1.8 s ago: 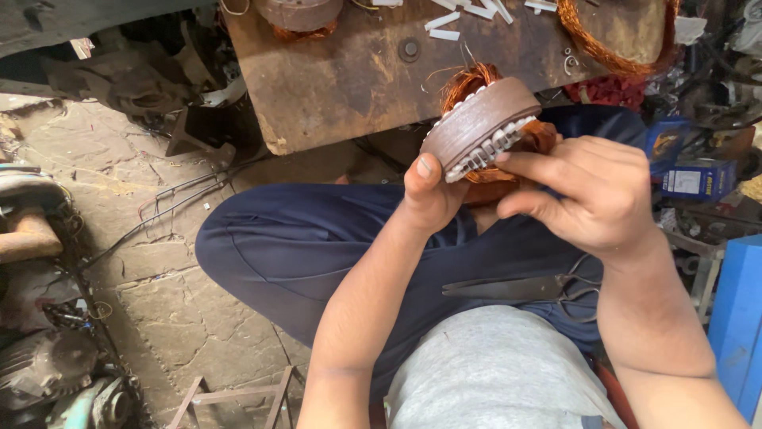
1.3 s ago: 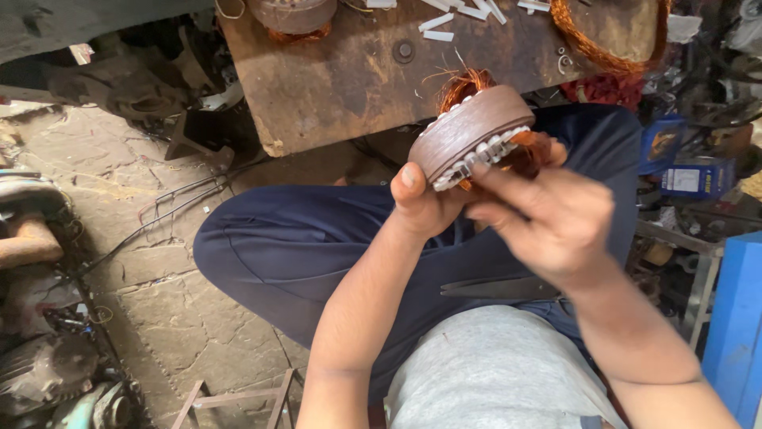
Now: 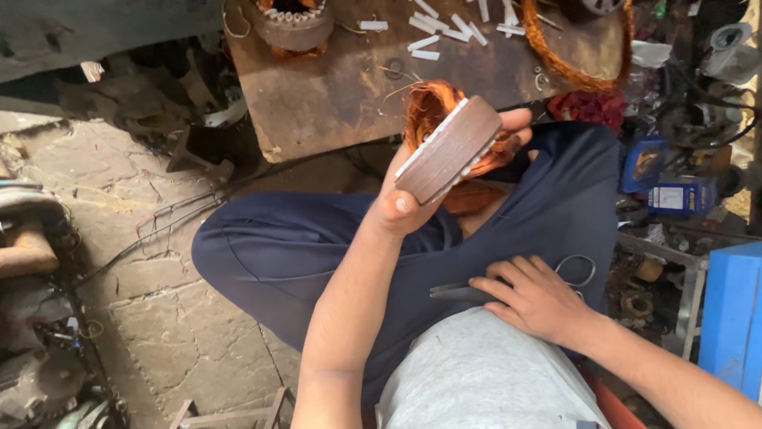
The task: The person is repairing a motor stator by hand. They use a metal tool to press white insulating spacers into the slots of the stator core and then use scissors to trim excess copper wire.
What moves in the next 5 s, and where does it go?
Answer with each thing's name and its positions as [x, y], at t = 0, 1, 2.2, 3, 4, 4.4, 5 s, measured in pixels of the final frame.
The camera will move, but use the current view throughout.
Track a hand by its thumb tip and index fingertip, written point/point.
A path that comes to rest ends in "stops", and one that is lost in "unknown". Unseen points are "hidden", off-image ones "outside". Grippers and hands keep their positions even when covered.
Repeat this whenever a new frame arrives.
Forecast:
stator core with copper winding: [449, 148] [427, 129] [442, 134] [433, 122] [405, 115] [432, 122] [432, 118]
large metal scissors: [519, 291] [512, 213] [509, 203] [518, 291] [505, 290] stops
left hand: [407, 208]/[473, 120] [381, 170]/[450, 82] [395, 172]/[467, 99] [381, 168]/[458, 80] [361, 157]/[417, 77] [386, 162]/[445, 121] [388, 155]/[441, 109]
right hand: [490, 311]/[475, 281] [488, 203]/[473, 176] [480, 193]/[490, 182] [485, 307]/[479, 268] [539, 148]/[544, 139] [442, 173]/[445, 145] [446, 167]/[440, 149]

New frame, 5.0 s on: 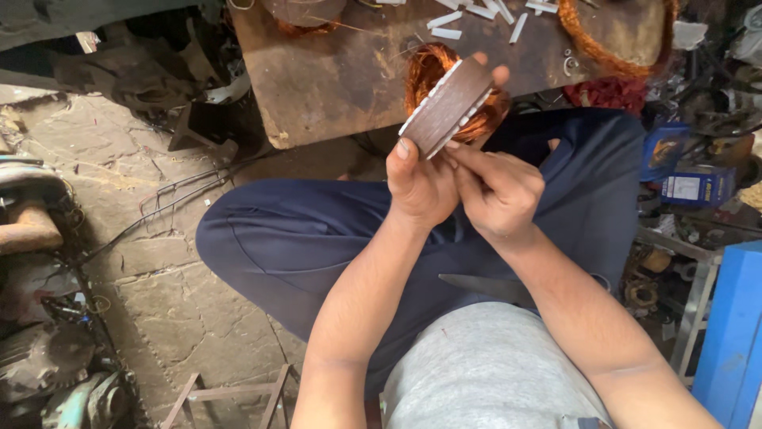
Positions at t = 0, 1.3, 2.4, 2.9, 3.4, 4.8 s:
stator core with copper winding: [449, 105] [464, 127] [466, 132] [464, 131] [468, 134] [423, 84]
large metal scissors: [517, 291] [551, 214] [564, 222] [558, 218] [550, 221] [514, 280]
left hand: [402, 146]/[458, 94] [411, 175]/[488, 84] [412, 176]/[484, 83] [418, 176]/[481, 79] [421, 180]/[494, 83] [395, 119]/[435, 63]
right hand: [462, 158]/[456, 139] [507, 190]/[497, 165] [510, 204]/[493, 171] [505, 205]/[491, 171] [502, 194]/[498, 172] [496, 279]/[491, 260]

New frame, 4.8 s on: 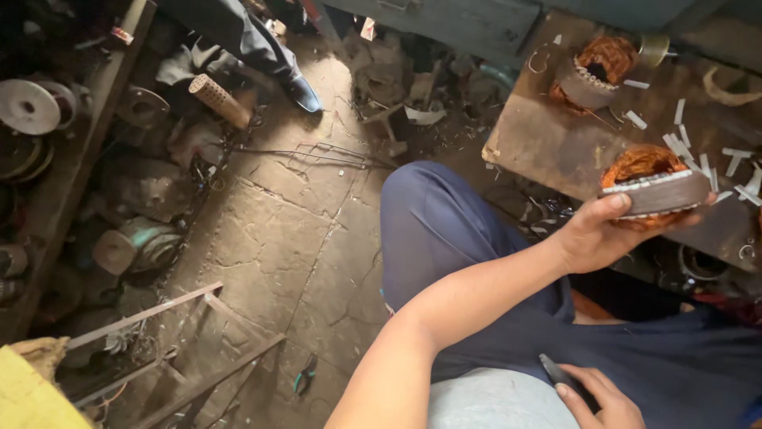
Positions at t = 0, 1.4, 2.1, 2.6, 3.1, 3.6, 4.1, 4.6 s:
stator core with copper winding: [655, 192] [668, 241] [666, 232] [669, 191] [701, 219] [702, 206] [697, 214] [687, 219]
large metal scissors: [581, 396] [587, 399] [587, 399] [587, 399] [587, 399] [611, 417] [706, 412] [721, 341]
left hand: [619, 200]/[669, 185] [665, 258]/[681, 234] [663, 251]/[676, 225] [632, 205]/[658, 189] [640, 197]/[691, 193] [642, 211]/[729, 199] [651, 225]/[721, 202] [652, 235]/[710, 215]
right hand: [560, 384]/[564, 366] [668, 273]/[654, 277] [667, 256]/[648, 257] [720, 274]/[716, 268] [650, 300]/[654, 290] [575, 380]/[592, 358] [670, 359]/[682, 351] [688, 270]/[696, 254]

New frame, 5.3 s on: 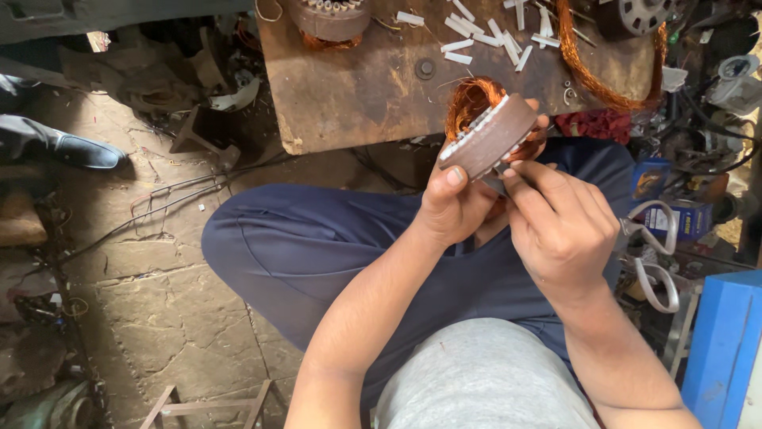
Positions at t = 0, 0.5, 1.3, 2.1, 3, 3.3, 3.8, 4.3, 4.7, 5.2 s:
stator core with copper winding: [488, 135] [502, 143] [510, 150] [497, 142] [509, 150] [509, 150] [507, 148] [507, 141] [493, 136] [450, 147]
large metal scissors: [583, 224] [566, 206] [606, 256] [559, 219] [569, 231] [561, 229] [554, 228] [555, 221] [565, 234] [538, 319]
left hand: [460, 172]/[514, 104] [470, 183]/[526, 127] [483, 191]/[529, 126] [462, 175]/[528, 129] [474, 187]/[535, 136] [473, 186]/[535, 139] [471, 182]/[529, 139] [473, 180]/[520, 143] [448, 166]/[516, 121] [400, 196]/[472, 111]
right hand: [513, 187]/[510, 174] [522, 171]/[531, 162] [527, 195]/[531, 184] [520, 189]/[527, 182] [525, 195]/[533, 184] [523, 192]/[531, 190] [521, 189]/[529, 188] [522, 180]/[531, 180] [537, 203]/[544, 201] [483, 302]/[486, 282]

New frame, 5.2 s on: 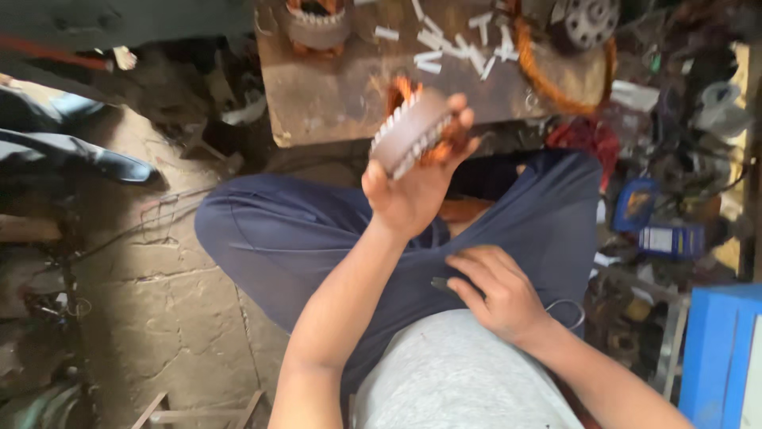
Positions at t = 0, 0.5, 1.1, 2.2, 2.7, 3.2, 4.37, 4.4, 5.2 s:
stator core with copper winding: [412, 132] [481, 241] [463, 250] [306, 185] [317, 166] [366, 186] [447, 217] [454, 215] [516, 245]
large metal scissors: [510, 303] hidden hidden [504, 379] stops
left hand: [370, 169]/[432, 105] [464, 286]/[474, 199] [447, 305]/[448, 210] [262, 204]/[308, 158] [287, 186]/[309, 142] [350, 206]/[350, 153] [424, 222]/[450, 174] [422, 225]/[451, 174] [485, 243]/[482, 191]
right hand: [454, 280]/[456, 261] [483, 240]/[486, 226] [473, 289]/[456, 266] [472, 103]/[470, 95] [514, 218]/[511, 211] [466, 284]/[462, 269] [458, 251]/[458, 222] [462, 250]/[463, 221] [500, 287]/[513, 256]

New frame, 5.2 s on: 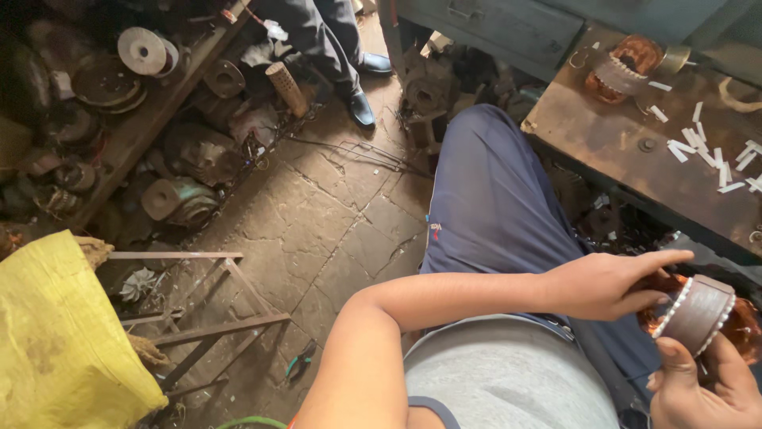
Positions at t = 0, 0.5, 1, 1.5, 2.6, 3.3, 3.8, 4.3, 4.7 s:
stator core with copper winding: [695, 315] [660, 314] [657, 315] [666, 331] [596, 311] [575, 357] [575, 339] [575, 329] [575, 328]
left hand: [660, 301]/[690, 260] [649, 309]/[672, 280] [650, 312]/[672, 273] [646, 320]/[663, 297] [618, 308]/[632, 274] [568, 339]/[603, 322] [577, 326]/[594, 308] [575, 320]/[590, 299] [573, 320]/[591, 300]
right hand: [660, 334]/[682, 325] [628, 344]/[657, 332] [625, 346]/[661, 327] [633, 360]/[666, 334] [697, 374]/[713, 367] [602, 353]/[615, 345] [603, 341]/[613, 330] [587, 345]/[599, 335] [589, 342]/[597, 328]

